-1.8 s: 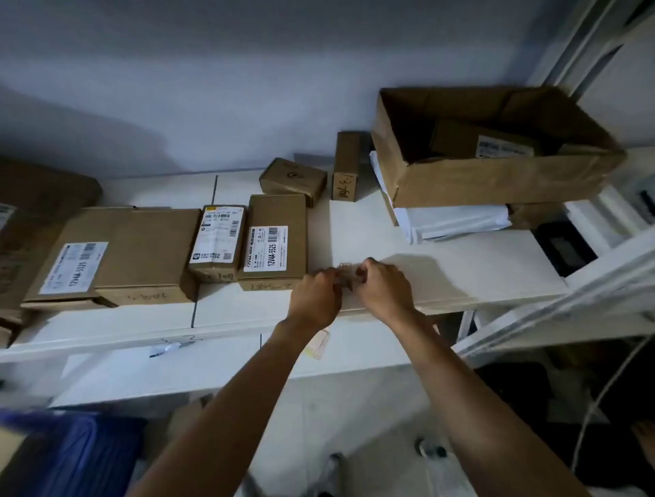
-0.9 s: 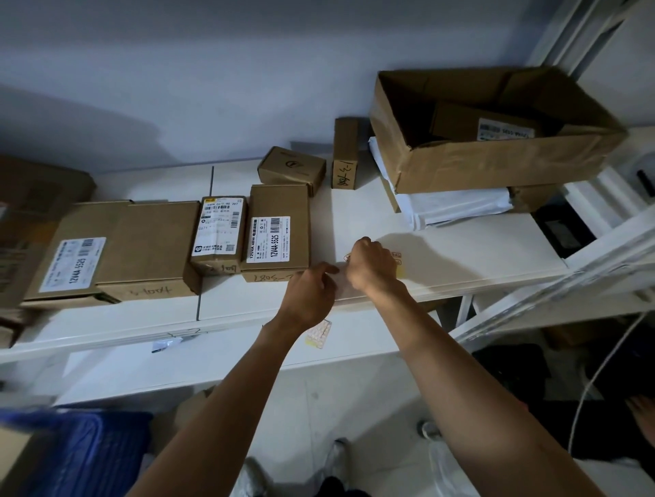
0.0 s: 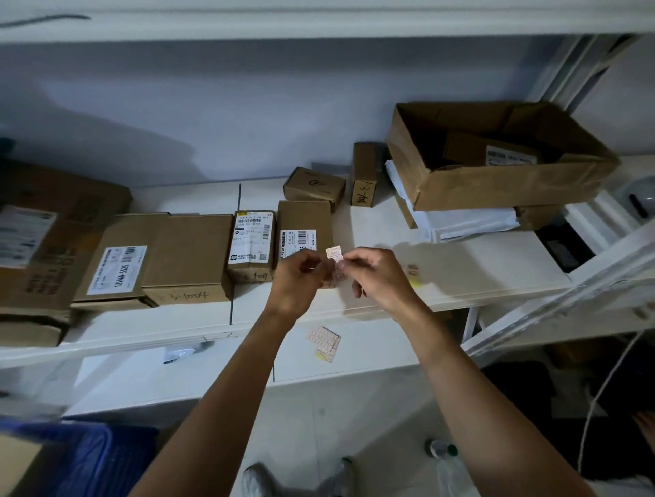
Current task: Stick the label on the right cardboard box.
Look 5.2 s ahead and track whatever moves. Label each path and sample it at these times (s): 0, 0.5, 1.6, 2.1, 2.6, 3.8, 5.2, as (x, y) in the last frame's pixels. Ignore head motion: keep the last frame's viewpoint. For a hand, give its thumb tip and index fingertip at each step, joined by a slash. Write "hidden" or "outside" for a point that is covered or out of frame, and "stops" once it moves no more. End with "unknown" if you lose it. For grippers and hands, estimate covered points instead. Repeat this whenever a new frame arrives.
sticker strip with yellow backing: (335, 256) (285, 260) (284, 262) (292, 263) (288, 260) (288, 256) (288, 265)
left hand: (329, 265)/(329, 266) (280, 260)/(281, 261) (280, 269)/(282, 266) (287, 260)/(291, 256) (287, 258)/(290, 257) (283, 255)/(285, 249) (287, 263)/(289, 262)
right hand: (339, 263)/(338, 264) (290, 259)/(292, 264) (286, 262)/(284, 248) (297, 251)/(292, 247) (293, 253)/(295, 247) (295, 251)/(294, 248) (295, 256)/(296, 258)

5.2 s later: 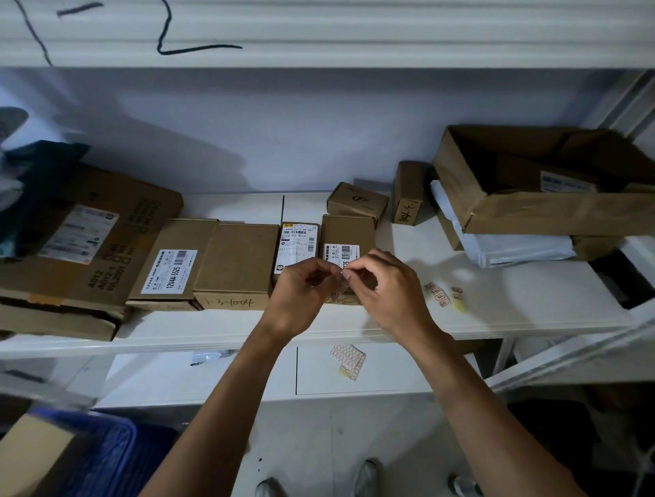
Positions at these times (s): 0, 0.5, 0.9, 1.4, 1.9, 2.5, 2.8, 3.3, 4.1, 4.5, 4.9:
sticker strip with yellow backing: (341, 280) (340, 281) (336, 277) (338, 266) (339, 268) (347, 291) (342, 295) (342, 282) (347, 269) (351, 297) (347, 310)
small red-and-white label: hidden hidden hidden hidden hidden hidden hidden (351, 278) (381, 267) (377, 275) (377, 281)
left hand: (339, 278)/(342, 277) (336, 275)/(341, 275) (332, 268)/(337, 270) (339, 268)/(340, 266) (339, 269)/(339, 267) (333, 296)/(343, 291) (339, 285)/(349, 294) (341, 282)/(349, 288) (342, 272)/(349, 260) (340, 300)/(347, 295) (344, 309)/(347, 304)
right hand: (348, 272)/(349, 274) (348, 268)/(349, 272) (348, 265)/(341, 260) (348, 264)/(344, 265) (350, 260)/(344, 263) (361, 275)/(360, 275) (357, 285)/(354, 287) (362, 276)/(358, 278) (387, 270)/(384, 275) (388, 275)/(384, 281) (388, 279)/(382, 285)

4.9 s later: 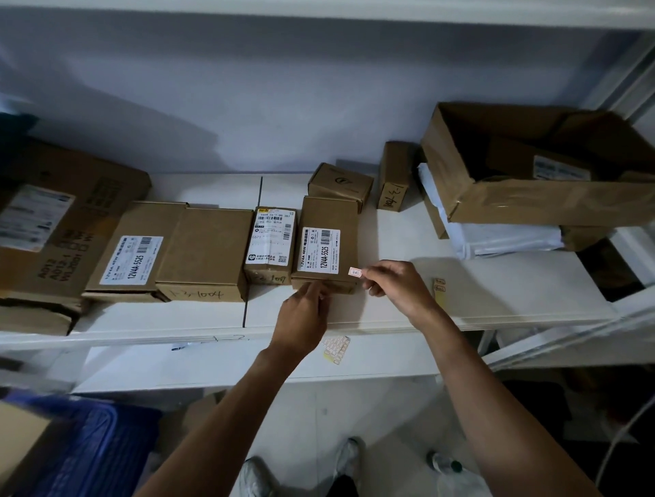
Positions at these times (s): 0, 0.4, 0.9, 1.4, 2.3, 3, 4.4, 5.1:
sticker strip with yellow backing: (322, 304) (318, 316) stops
left hand: (320, 301)/(324, 296) (314, 292)/(307, 299) (343, 267)/(345, 271) (337, 265)/(339, 262) (330, 276)/(340, 263) (327, 280)/(339, 267) (320, 292)/(328, 274) (345, 267)/(341, 277)
right hand: (367, 271)/(361, 277) (365, 267)/(361, 277) (354, 269)/(351, 273) (358, 269)/(353, 272) (364, 265)/(360, 277) (375, 266)/(369, 277) (365, 266)/(361, 276) (361, 263)/(360, 273)

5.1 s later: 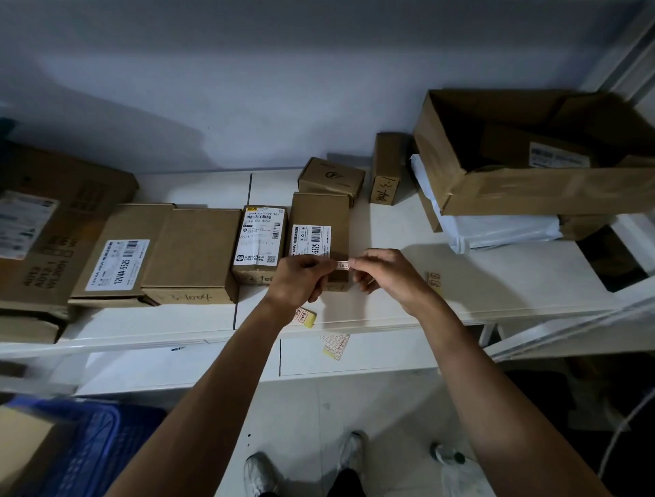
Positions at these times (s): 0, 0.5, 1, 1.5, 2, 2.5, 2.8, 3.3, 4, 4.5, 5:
left hand: (334, 265)/(330, 276) (331, 264)/(328, 278) (333, 263)/(325, 282) (334, 265)/(328, 281) (330, 264)/(329, 280) (321, 265)/(320, 258) (325, 265)/(317, 261) (336, 267)/(317, 263) (337, 267)/(316, 264) (290, 288)/(290, 292) (269, 303)/(277, 299)
right hand: (351, 260)/(350, 271) (353, 262)/(350, 266) (353, 264)/(351, 268) (352, 264)/(350, 268) (350, 265)/(348, 271) (350, 267)/(349, 277) (351, 267)/(348, 278) (348, 269)/(349, 278) (346, 269)/(351, 274) (348, 294)/(347, 303) (295, 318)/(309, 303)

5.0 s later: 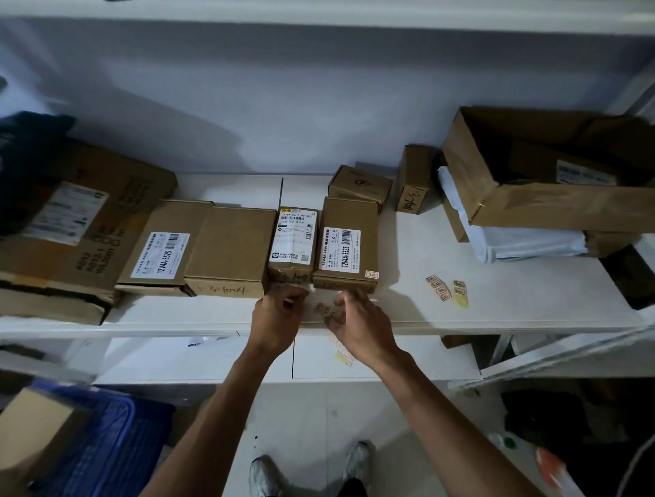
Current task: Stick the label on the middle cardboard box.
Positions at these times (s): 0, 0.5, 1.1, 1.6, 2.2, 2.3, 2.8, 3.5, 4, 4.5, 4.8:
sticker strip with yellow backing: (327, 313) (330, 298) (334, 270) (357, 270) (365, 267) (368, 269) (378, 279) (375, 279) (378, 281) (372, 278) (377, 276)
left hand: (301, 299)/(308, 296) (301, 293)/(304, 291) (329, 262)/(331, 271) (343, 265)/(348, 268) (358, 273)/(359, 273) (364, 282)/(365, 279) (373, 287)/(374, 284) (371, 281)/(372, 281) (370, 282)/(373, 282) (366, 285)/(368, 280) (368, 297)/(373, 288)
right hand: (325, 316)/(337, 303) (332, 301)/(337, 301) (342, 271)/(342, 271) (364, 273)/(363, 273) (375, 275)/(374, 274) (379, 268)/(376, 266) (383, 260)/(375, 256) (380, 278)/(380, 270) (383, 278)/(380, 270) (377, 296)/(373, 297) (377, 297)/(371, 297)

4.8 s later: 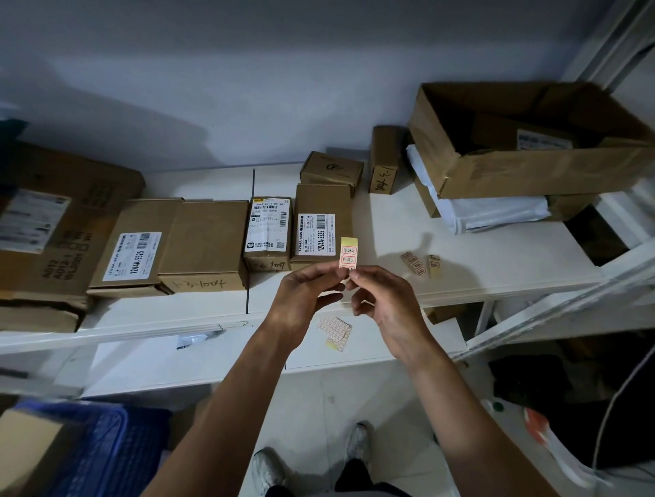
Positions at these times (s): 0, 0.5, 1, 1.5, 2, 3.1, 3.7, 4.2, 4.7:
sticker strip with yellow backing: (349, 253) (348, 256) (350, 263) (349, 262) (350, 254) (341, 249) (341, 246) (327, 250) (341, 256)
left hand: (343, 275)/(348, 267) (342, 269)/(346, 268) (343, 268)/(347, 266) (341, 265)/(347, 265) (344, 257)/(346, 255) (340, 259)/(340, 253) (340, 255)/(340, 250) (326, 259)/(322, 252) (336, 243)/(341, 247)
right hand: (353, 274)/(346, 276) (359, 269)/(360, 263) (358, 261)/(356, 257) (355, 259)/(355, 253) (358, 250)/(359, 251) (353, 247)/(353, 247) (353, 245)/(351, 243) (352, 245)/(353, 239) (350, 242)/(351, 231)

